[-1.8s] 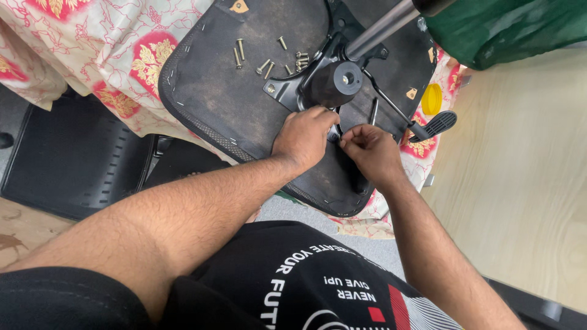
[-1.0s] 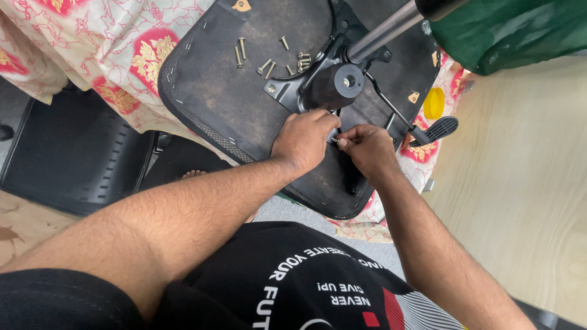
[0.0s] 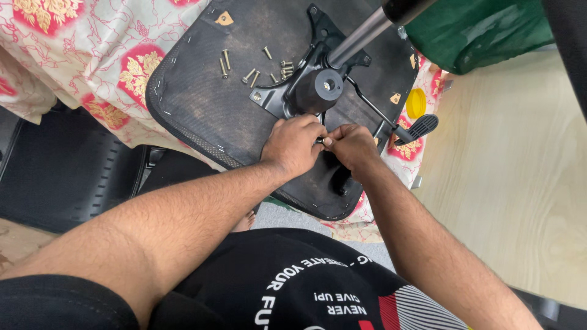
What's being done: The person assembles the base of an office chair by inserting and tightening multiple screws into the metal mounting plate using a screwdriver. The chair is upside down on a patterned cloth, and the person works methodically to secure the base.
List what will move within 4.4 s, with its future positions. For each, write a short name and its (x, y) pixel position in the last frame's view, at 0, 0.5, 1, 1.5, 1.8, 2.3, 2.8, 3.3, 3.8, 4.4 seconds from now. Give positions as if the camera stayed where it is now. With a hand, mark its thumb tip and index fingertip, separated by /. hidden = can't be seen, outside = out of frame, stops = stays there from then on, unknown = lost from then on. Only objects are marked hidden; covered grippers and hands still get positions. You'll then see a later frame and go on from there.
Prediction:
black-handled screwdriver: (342, 176) (342, 176) (359, 172) (370, 198) (366, 191) (365, 174) (369, 173) (370, 167) (366, 156) (369, 150)
right hand: (324, 141)/(328, 142) (331, 139)/(339, 139) (356, 166)/(372, 152) (385, 206)/(369, 187) (387, 197)/(377, 181) (396, 175)/(380, 170) (403, 173)/(385, 166) (408, 174)/(393, 153) (388, 170)/(382, 149) (387, 152)/(384, 146)

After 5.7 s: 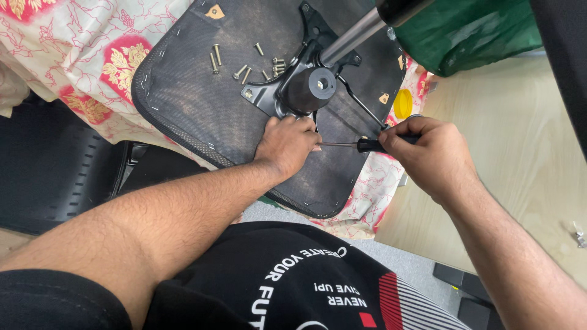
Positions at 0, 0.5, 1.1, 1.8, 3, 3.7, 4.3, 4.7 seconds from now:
black-handled screwdriver: (366, 145) (364, 147) (360, 146) (361, 157) (357, 174) (357, 175) (360, 171) (362, 172)
right hand: (383, 141)/(390, 141) (382, 155)/(388, 145) (375, 161)/(380, 144) (372, 164)/(383, 150) (365, 189)/(377, 191) (367, 188)/(380, 189) (375, 195)/(379, 172) (371, 189)/(382, 176)

